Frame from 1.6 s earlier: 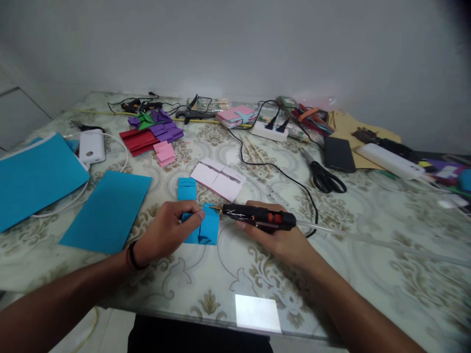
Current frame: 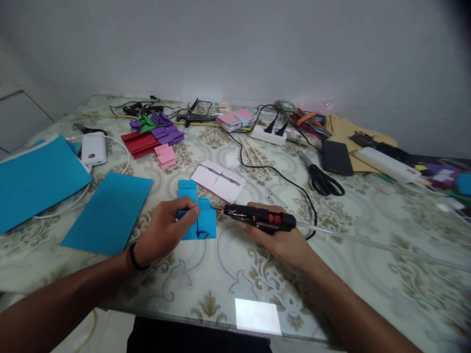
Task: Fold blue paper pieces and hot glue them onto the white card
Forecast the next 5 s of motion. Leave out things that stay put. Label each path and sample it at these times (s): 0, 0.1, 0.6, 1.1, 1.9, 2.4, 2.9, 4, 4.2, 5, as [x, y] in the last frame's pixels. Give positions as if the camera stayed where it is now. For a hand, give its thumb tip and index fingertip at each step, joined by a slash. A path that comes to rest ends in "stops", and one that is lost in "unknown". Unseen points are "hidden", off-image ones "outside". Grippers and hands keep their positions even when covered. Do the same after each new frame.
partly folded blue paper piece: [199, 220] [199, 219] [198, 218] [201, 219] [208, 222] [208, 224] [207, 223] [204, 219] [202, 218] [201, 213]
right hand: [238, 221]/[252, 229] [239, 221]/[252, 229] [237, 220]/[253, 229] [235, 220]/[252, 229] [235, 225]/[254, 235] [236, 224]/[256, 234] [238, 222]/[257, 233] [238, 220]/[255, 231] [238, 218]/[252, 230] [235, 219]/[238, 220]

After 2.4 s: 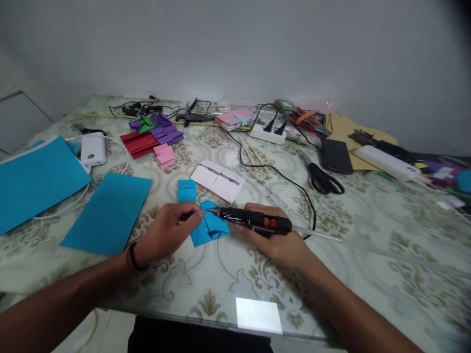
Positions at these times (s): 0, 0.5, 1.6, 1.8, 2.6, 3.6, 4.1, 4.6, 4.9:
partly folded blue paper piece: [208, 224] [207, 223] [203, 219] [202, 218] [201, 213] [203, 218] [207, 223] [210, 226] [212, 230]
black hot glue gun: [255, 221] [257, 220] [255, 218] [255, 217] [253, 211] [258, 203] [258, 197] [252, 197] [255, 200]
left hand: [203, 212]/[189, 227] [202, 213]/[190, 227] [198, 208]/[193, 223] [198, 206]/[192, 221] [196, 203]/[191, 218] [199, 207]/[193, 222] [203, 211]/[191, 227] [205, 215]/[193, 229] [208, 219]/[198, 233]
right hand: [235, 224]/[255, 233] [238, 221]/[256, 233] [237, 220]/[254, 231] [237, 218]/[252, 229] [234, 219]/[238, 219] [243, 209]/[255, 215] [261, 208]/[260, 204] [251, 204]/[246, 202] [234, 221]/[225, 216]

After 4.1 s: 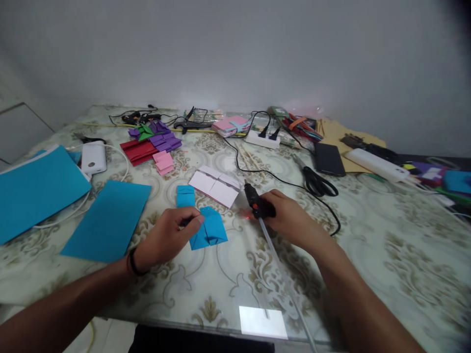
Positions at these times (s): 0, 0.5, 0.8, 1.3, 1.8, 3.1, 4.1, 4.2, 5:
partly folded blue paper piece: [206, 227] [208, 231] [210, 235] [212, 241] [217, 248] [213, 253] [211, 252] stops
left hand: [201, 216]/[190, 233] [204, 220]/[192, 235] [207, 224]/[197, 238] [211, 227]/[199, 242] [216, 235]/[206, 249] [218, 247]/[214, 253] [213, 241]/[209, 250] stops
right hand: [258, 212]/[258, 208] [247, 208]/[243, 207] [231, 225]/[223, 220] [228, 230]/[222, 224] [230, 229]/[225, 230] [221, 246]/[223, 244] [217, 246]/[225, 253] [217, 245]/[224, 254] [218, 243]/[221, 249]

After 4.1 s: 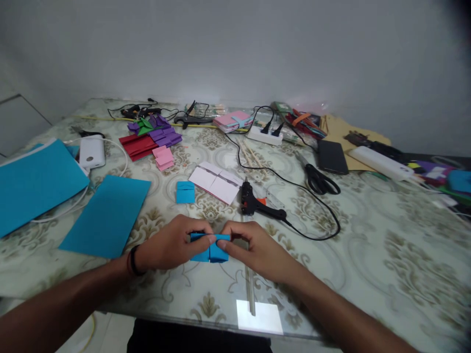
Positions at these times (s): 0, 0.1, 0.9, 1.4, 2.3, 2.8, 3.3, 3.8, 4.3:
right hand: [217, 242]/[225, 250] [216, 242]/[223, 251] [217, 239]/[221, 245] [221, 239]/[223, 243] [220, 244]/[223, 247] [223, 242]/[225, 247] [222, 240]/[227, 246] [223, 242]/[227, 246] [227, 236]/[229, 241]

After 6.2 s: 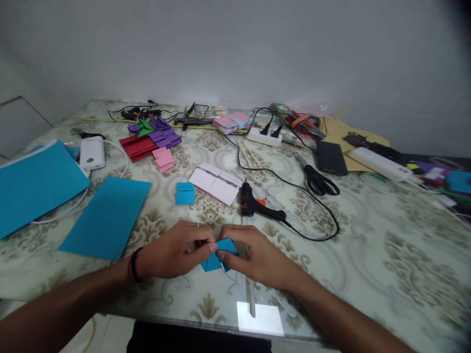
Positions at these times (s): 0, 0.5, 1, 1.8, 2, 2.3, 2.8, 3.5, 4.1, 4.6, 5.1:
partly folded blue paper piece: [217, 254] [216, 253] [216, 253] [210, 247] [210, 245] [208, 242] [210, 237] [216, 242] [219, 240] [213, 230] [207, 225]
left hand: [214, 245]/[204, 257] [214, 243]/[203, 254] [213, 242]/[200, 253] [211, 239]/[192, 247] [211, 237]/[187, 244] [212, 232]/[190, 243] [211, 233]/[190, 243] [214, 241]/[205, 252] [214, 234]/[207, 250] [211, 228]/[205, 242] [206, 220]/[199, 238]
right hand: [218, 253]/[228, 259] [216, 250]/[228, 259] [217, 242]/[229, 254] [217, 244]/[225, 252] [218, 241]/[226, 250] [218, 239]/[227, 250] [222, 231]/[229, 243] [220, 236]/[233, 247] [224, 230]/[238, 244] [225, 227]/[235, 242] [257, 198]/[257, 194]

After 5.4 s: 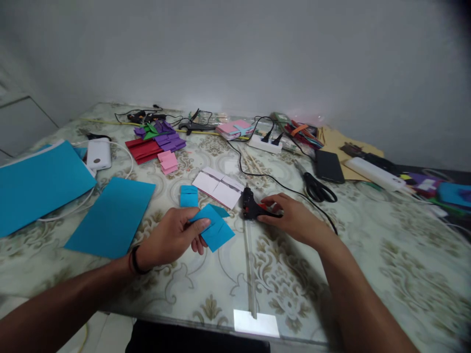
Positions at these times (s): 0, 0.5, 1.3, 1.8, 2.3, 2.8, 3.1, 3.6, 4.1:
black hot glue gun: [253, 207] [265, 197] [275, 216] [257, 223] [258, 218] [261, 213] [260, 211] [255, 221] [255, 224]
left hand: [211, 220]/[205, 238] [211, 219]/[201, 234] [210, 222]/[210, 206] [211, 224]/[211, 209] stops
right hand: [259, 215]/[261, 205] [268, 209]/[266, 198] [249, 221]/[259, 228] [237, 227]/[251, 236] [239, 221]/[253, 231] [242, 222]/[245, 228] [247, 216]/[247, 229] [235, 228]/[241, 233] [235, 230]/[244, 237]

